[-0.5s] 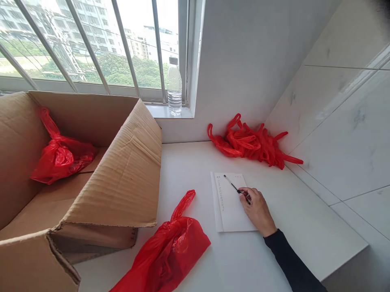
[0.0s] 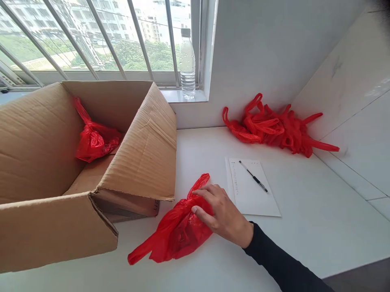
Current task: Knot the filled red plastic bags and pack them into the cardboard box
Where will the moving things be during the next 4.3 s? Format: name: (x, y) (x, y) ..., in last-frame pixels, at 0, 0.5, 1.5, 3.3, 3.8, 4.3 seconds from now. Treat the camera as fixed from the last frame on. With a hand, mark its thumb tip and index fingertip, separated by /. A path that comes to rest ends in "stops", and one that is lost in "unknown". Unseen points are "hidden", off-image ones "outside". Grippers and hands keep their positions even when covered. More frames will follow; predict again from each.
filled red plastic bag: (180, 227) (187, 241) (207, 237) (190, 238) (202, 230) (205, 231)
right hand: (201, 204)/(197, 196) (212, 229)/(203, 229) (228, 222)/(229, 226) (219, 226)/(221, 236) (223, 224)/(212, 207) (241, 232)/(237, 246)

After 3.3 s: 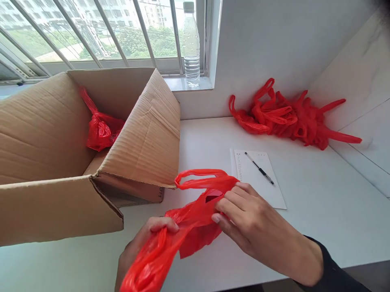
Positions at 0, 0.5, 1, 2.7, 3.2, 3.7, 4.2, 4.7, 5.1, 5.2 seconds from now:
filled red plastic bag: (192, 223) (204, 216) (207, 217) (199, 230) (209, 238) (216, 242) (207, 222) (211, 231) (219, 240) (220, 243)
right hand: (218, 213)/(221, 222) (224, 211)/(213, 195) (242, 220)/(237, 233) (227, 224)/(214, 229) (240, 230)/(223, 219) (249, 237)/(231, 228) (224, 202)/(238, 161) (223, 197)/(213, 190) (252, 205)/(238, 205) (242, 214)/(225, 198)

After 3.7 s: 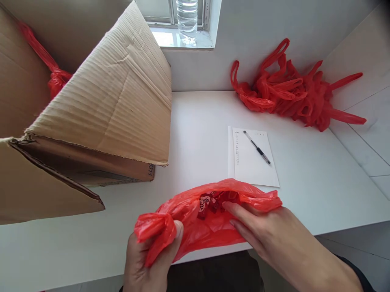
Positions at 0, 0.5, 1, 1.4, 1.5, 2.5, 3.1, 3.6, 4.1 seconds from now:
filled red plastic bag: (207, 217) (199, 202) (200, 217) (208, 254) (210, 260) (219, 260) (212, 264) (198, 243) (200, 234)
left hand: (172, 220)/(162, 222) (164, 198)/(141, 171) (168, 210)/(176, 217) (151, 179)/(167, 207) (160, 184)/(175, 205) (237, 244)/(228, 230) (226, 217)/(208, 243) (202, 208)/(202, 213) (184, 197)/(201, 178)
right hand: (243, 215)/(224, 206) (220, 181)/(240, 134) (218, 176)/(207, 168) (260, 183)/(244, 183) (245, 195)/(227, 175) (222, 214)/(202, 208) (203, 219)/(175, 201) (207, 188)/(190, 178) (203, 189)/(196, 193)

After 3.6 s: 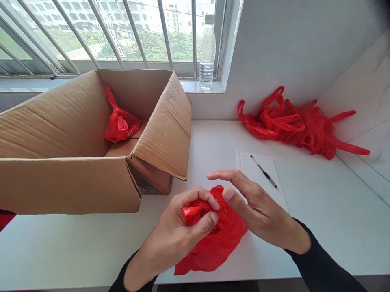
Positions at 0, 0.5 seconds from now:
left hand: (218, 210)/(217, 214) (202, 204)/(217, 188)
right hand: (222, 194)/(210, 188) (217, 199)/(212, 202)

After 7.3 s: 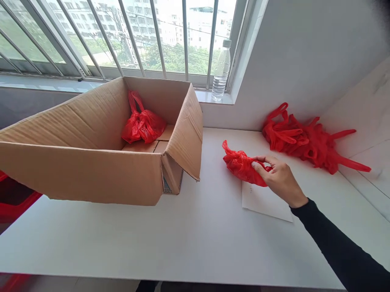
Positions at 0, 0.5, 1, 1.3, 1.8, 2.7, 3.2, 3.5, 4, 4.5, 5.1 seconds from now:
filled red plastic bag: (245, 167) (239, 176) (235, 190) (243, 212) (243, 233) (222, 207) (232, 209) (231, 211) (236, 212) (238, 208) (235, 212)
right hand: (255, 163)/(252, 161) (250, 181)/(244, 177) (252, 203)/(244, 201) (265, 221)/(257, 221) (253, 218)/(247, 217) (254, 198)/(252, 201) (246, 204)/(247, 211) (250, 208)/(248, 208) (268, 201)/(264, 198) (288, 198)/(280, 197) (253, 233)/(241, 234)

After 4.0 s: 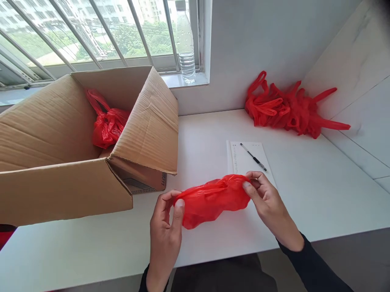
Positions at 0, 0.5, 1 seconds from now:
left hand: (185, 202)/(182, 193) (174, 200)/(170, 215) (191, 210)/(178, 214)
right hand: (243, 182)/(241, 180) (259, 176)/(254, 177) (227, 218)/(216, 221)

